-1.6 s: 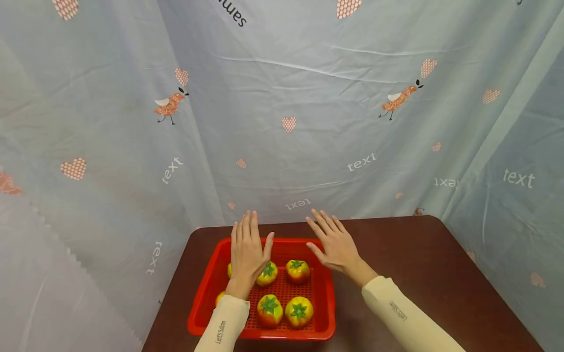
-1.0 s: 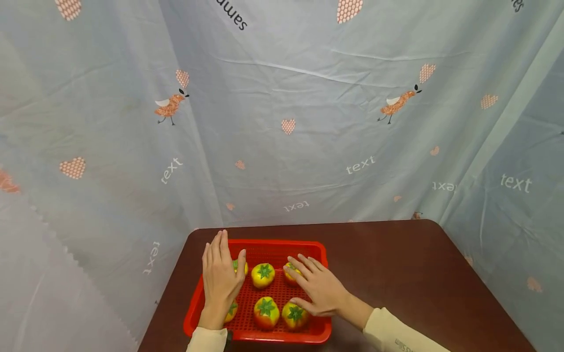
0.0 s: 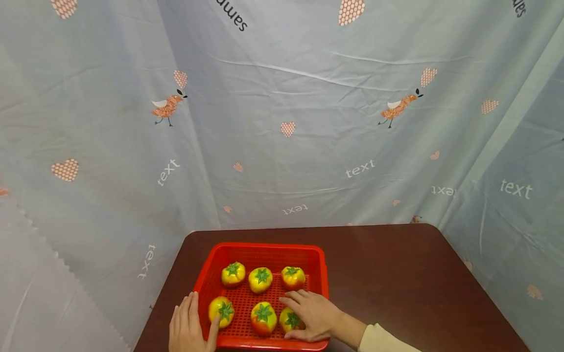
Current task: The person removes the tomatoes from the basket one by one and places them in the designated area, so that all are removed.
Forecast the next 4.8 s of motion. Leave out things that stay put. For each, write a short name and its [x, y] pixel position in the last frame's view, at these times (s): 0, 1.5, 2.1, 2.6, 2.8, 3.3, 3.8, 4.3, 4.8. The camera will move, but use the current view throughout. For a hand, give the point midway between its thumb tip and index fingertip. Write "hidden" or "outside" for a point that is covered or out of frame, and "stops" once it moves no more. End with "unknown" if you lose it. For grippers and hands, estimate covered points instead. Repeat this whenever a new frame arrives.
yellow-red tomato: [291, 320] [289, 321] [288, 321] [288, 294] [291, 285] [305, 249] [331, 236] [343, 256] [345, 281]
left hand: [197, 301] [192, 314] stops
right hand: [270, 313] [276, 319] [275, 317] [274, 290] [277, 281] [293, 246] [317, 234] [330, 255] [331, 276]

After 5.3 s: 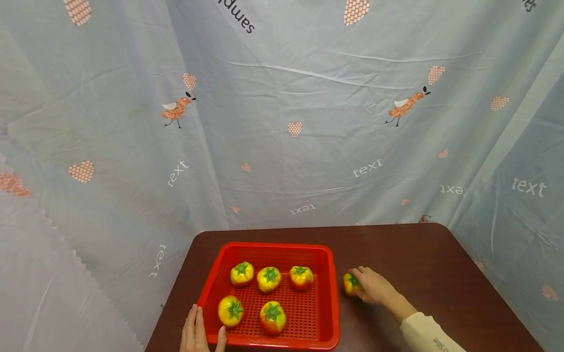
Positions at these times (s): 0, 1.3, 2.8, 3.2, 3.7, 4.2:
right hand: [339, 280] [339, 281] [291, 256] [279, 269] [279, 274] [280, 278]

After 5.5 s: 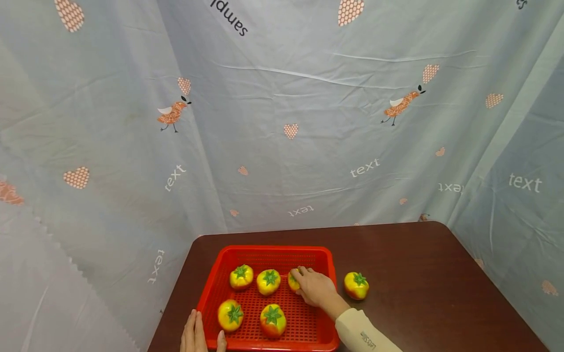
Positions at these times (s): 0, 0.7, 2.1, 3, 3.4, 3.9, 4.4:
yellow-red tomato: [298, 281] [294, 281] [366, 233] [396, 284] [398, 287] stops
left hand: [201, 319] [200, 319] [200, 318] [204, 347] stops
right hand: [282, 281] [278, 281] [350, 234] [375, 281] stops

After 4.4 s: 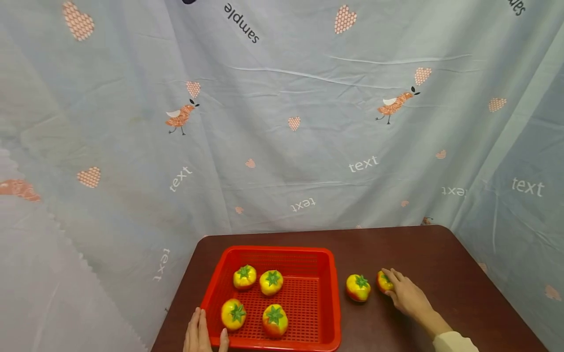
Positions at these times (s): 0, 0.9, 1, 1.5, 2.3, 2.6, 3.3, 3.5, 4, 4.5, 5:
right hand: [371, 279] [371, 277] [371, 277] [360, 259] [286, 247] [263, 278] [251, 322] [254, 323] [259, 321] stops

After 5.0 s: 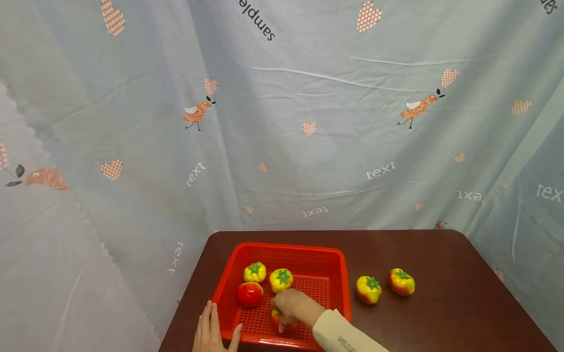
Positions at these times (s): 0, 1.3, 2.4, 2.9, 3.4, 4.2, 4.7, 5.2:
yellow-red tomato: [282, 316] [285, 313] [394, 245] [436, 276] [441, 294] [439, 294] [437, 291] [441, 293]
right hand: [265, 319] [265, 315] [373, 241] [416, 266] [420, 285] [419, 285] [419, 287] [412, 274]

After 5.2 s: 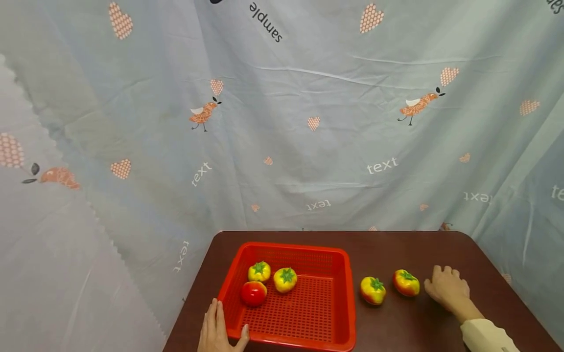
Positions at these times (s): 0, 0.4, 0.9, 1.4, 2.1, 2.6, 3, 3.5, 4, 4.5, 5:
yellow-red tomato: [285, 280] [285, 280] [285, 280] [285, 280] [285, 281] [283, 281] [282, 281] [282, 282] [283, 281] [282, 264] [330, 246]
right hand: [417, 274] [344, 249] [283, 270] [274, 281] [268, 278] [267, 281] [266, 279] [267, 280] [266, 280] [267, 263] [314, 243]

